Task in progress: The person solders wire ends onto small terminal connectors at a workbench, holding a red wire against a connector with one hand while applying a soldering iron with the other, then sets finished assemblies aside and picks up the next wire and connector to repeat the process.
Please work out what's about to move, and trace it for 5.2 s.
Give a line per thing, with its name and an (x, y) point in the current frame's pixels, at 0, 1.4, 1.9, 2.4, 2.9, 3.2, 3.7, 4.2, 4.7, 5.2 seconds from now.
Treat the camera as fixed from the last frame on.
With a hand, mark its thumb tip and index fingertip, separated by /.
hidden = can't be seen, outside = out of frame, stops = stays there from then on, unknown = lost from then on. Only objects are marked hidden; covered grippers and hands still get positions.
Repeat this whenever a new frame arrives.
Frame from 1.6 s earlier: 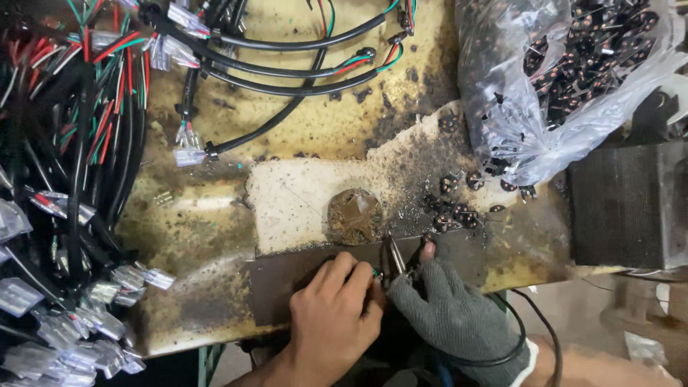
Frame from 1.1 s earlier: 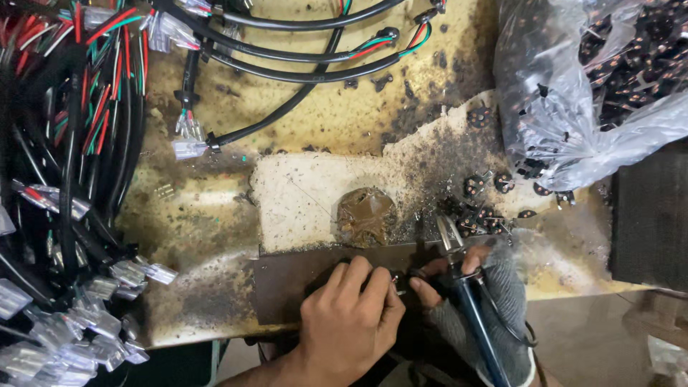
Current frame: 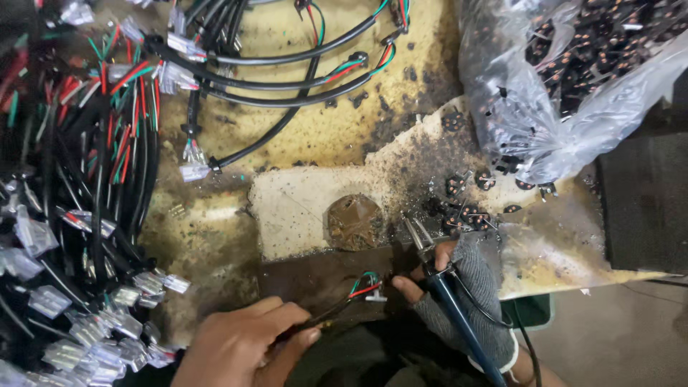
blue-handled soldering iron: (439, 282) (486, 282) (456, 281) (450, 281) (450, 282) (443, 286) (435, 286) (437, 289) (452, 340) (461, 340)
black cable with coloured wires: (331, 312) (286, 99) stops
black cable with coloured wires: hidden (395, 306) (402, 296) (383, 310) (363, 306) (341, 295) (331, 267) (365, 293) (371, 294) (375, 293)
left hand: (330, 316)/(322, 304) (375, 342)/(357, 336) (403, 311)/(389, 315) (387, 315)/(377, 314) (387, 298)/(378, 289) (358, 273)/(348, 269) (350, 257)/(340, 266) (387, 287)/(376, 295) stops
right hand: (397, 285)/(437, 265) (440, 276)/(486, 260) (421, 289)/(458, 263) (413, 286)/(447, 259) (414, 285)/(451, 264) (411, 283)/(445, 261) (441, 274)/(433, 282) (401, 305)/(431, 273) (428, 328)/(432, 342) (445, 345)/(449, 331)

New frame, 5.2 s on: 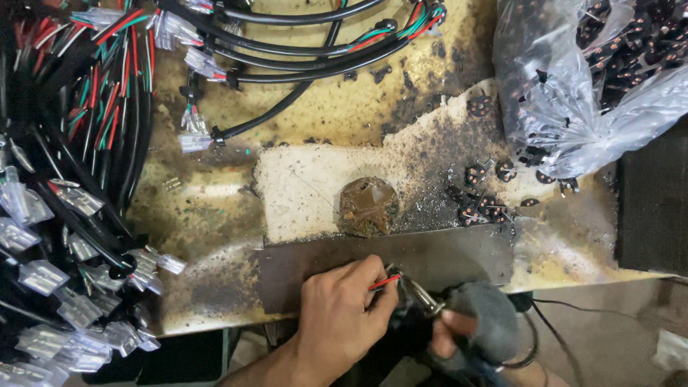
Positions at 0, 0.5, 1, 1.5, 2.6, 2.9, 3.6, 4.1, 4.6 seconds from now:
blue-handled soldering iron: (456, 333) (459, 339) (469, 336) (470, 335) (441, 275) (457, 287) (462, 287) (461, 283) (461, 280)
black cable with coloured wires: (376, 286) (379, 285) (381, 286) (383, 284) (385, 273) (388, 278) (403, 271) (396, 269) (364, 251)
small round black terminal connector: (392, 270) (393, 269) (397, 272) (398, 270) (404, 272) (406, 273) (420, 256) (414, 251) (409, 247)
left hand: (392, 285)/(375, 289) (398, 284)/(377, 284) (401, 282)/(381, 285) (400, 282)/(379, 283) (401, 279)/(384, 272) (403, 287)/(387, 275) (411, 276)/(404, 267) (404, 272)/(393, 274) (383, 241)/(368, 252)
right hand: (440, 338)/(444, 324) (434, 327)/(438, 335) (452, 316)/(458, 328) (447, 312)/(448, 314) (404, 283)/(434, 268) (448, 275)/(460, 270) (436, 277)/(466, 265) (418, 267)/(458, 260) (414, 278)/(456, 262)

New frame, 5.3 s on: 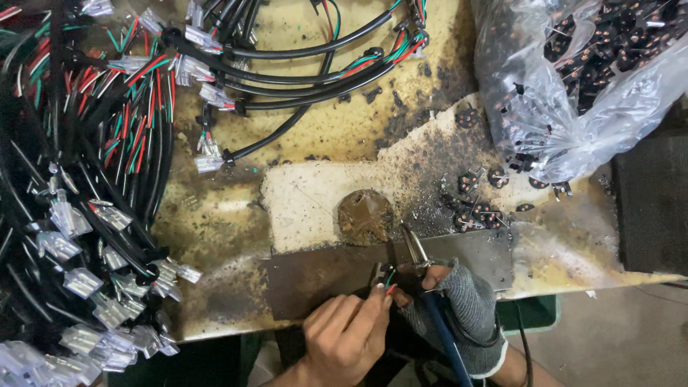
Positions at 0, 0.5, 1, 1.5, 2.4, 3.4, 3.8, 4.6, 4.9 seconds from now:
blue-handled soldering iron: (432, 296) (428, 297) (427, 296) (441, 332) (450, 335) (461, 344) (466, 340) (497, 226) (471, 279)
black cable with coloured wires: (387, 288) (375, 299) (388, 291) (388, 277) (390, 278) (391, 279) (391, 278) (389, 279) hidden
small round black terminal connector: (385, 271) hidden hidden hidden hidden (395, 276) stops
left hand: (386, 299)/(383, 287) (387, 302)/(376, 302) (386, 285)/(377, 283) (389, 284)/(377, 290) (393, 285)/(378, 290) (393, 284)/(378, 289) (394, 285)/(380, 290) (396, 283)/(382, 283) (396, 280)/(384, 282)
right hand: (438, 275)/(431, 283) (444, 270)/(434, 291) (437, 272)/(430, 286) (429, 331)/(433, 315) (440, 333)/(438, 325) (446, 331)/(456, 352) (442, 328)/(453, 349) (476, 218)/(498, 207) (477, 239)/(471, 259)

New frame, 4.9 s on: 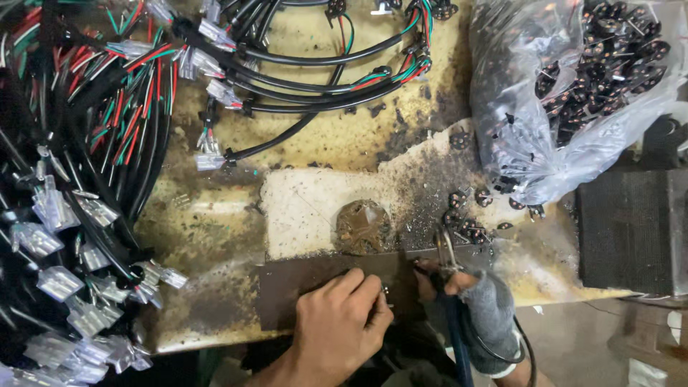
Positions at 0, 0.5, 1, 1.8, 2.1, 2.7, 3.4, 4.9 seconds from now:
blue-handled soldering iron: (451, 299) (473, 301) (441, 294) (428, 292) (422, 291) (422, 288) (425, 274) (453, 275)
black cable with coloured wires: hidden hidden hidden (377, 283) (376, 278) (381, 277) (303, 138) (304, 119)
small round black terminal connector: (386, 291) (385, 285) (382, 282) (380, 284) (378, 278) (384, 214) (392, 105) (385, 129)
small round black terminal connector: (421, 264) hidden hidden hidden hidden hidden (395, 269) (389, 261)
left hand: (383, 299)/(370, 300) (383, 293)/(369, 297) (377, 292)/(366, 293) (378, 289)/(368, 289) (378, 285)/(368, 287) (377, 281)/(369, 284) (336, 192)/(341, 138) (362, 320)/(355, 309)
right hand: (459, 259)/(451, 278) (498, 271)/(477, 281) (447, 295)/(440, 282) (401, 292)/(431, 281) (396, 288)/(422, 277) (397, 278)/(421, 274) (393, 270)/(424, 257) (422, 274)/(460, 256)

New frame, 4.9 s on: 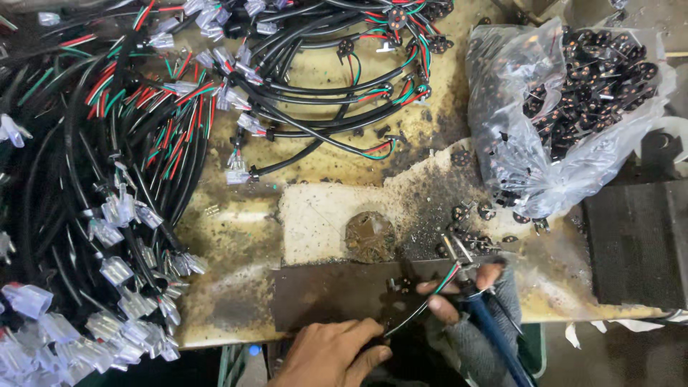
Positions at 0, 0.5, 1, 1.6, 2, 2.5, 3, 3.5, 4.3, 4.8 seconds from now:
blue-handled soldering iron: (475, 301) (469, 302) (458, 299) (455, 305) (448, 304) (434, 310) (459, 341) (460, 341) (456, 354) (463, 342)
black cable with coloured wires: (406, 320) (405, 301) (410, 316) (381, 299) (385, 303) (365, 289) (383, 307) (383, 302) stops
left hand: (371, 354)/(363, 340) (403, 309)/(402, 299) (399, 330)/(408, 306) (387, 303)/(384, 290) (383, 303)/(378, 291) (371, 287)/(365, 282) (387, 309)/(382, 299) (394, 304)/(386, 297) stops
right hand: (438, 300)/(483, 279) (428, 297)/(465, 280) (427, 312)/(456, 280) (415, 307)/(452, 285) (411, 309)/(448, 286) (402, 312)/(432, 290) (457, 329)/(465, 323) (459, 314)/(471, 303) (443, 358)/(455, 344) (464, 317)/(475, 314)

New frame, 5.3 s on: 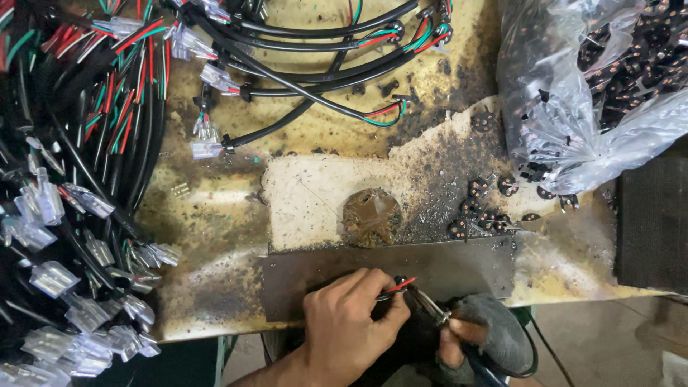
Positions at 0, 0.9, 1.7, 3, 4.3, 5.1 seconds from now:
blue-handled soldering iron: (462, 340) (439, 304) (453, 306) (433, 299) (428, 299) (458, 320)
left hand: (400, 292)/(387, 291) (398, 299)/(378, 289) (394, 297)/(390, 287) (379, 289)/(372, 294) (396, 292)/(382, 292) (394, 291)/(379, 289)
right hand: (435, 351)/(448, 339) (446, 292)/(413, 283) (419, 294)/(457, 284) (451, 276)/(428, 286) (435, 276)/(425, 284) (441, 309)/(459, 295)

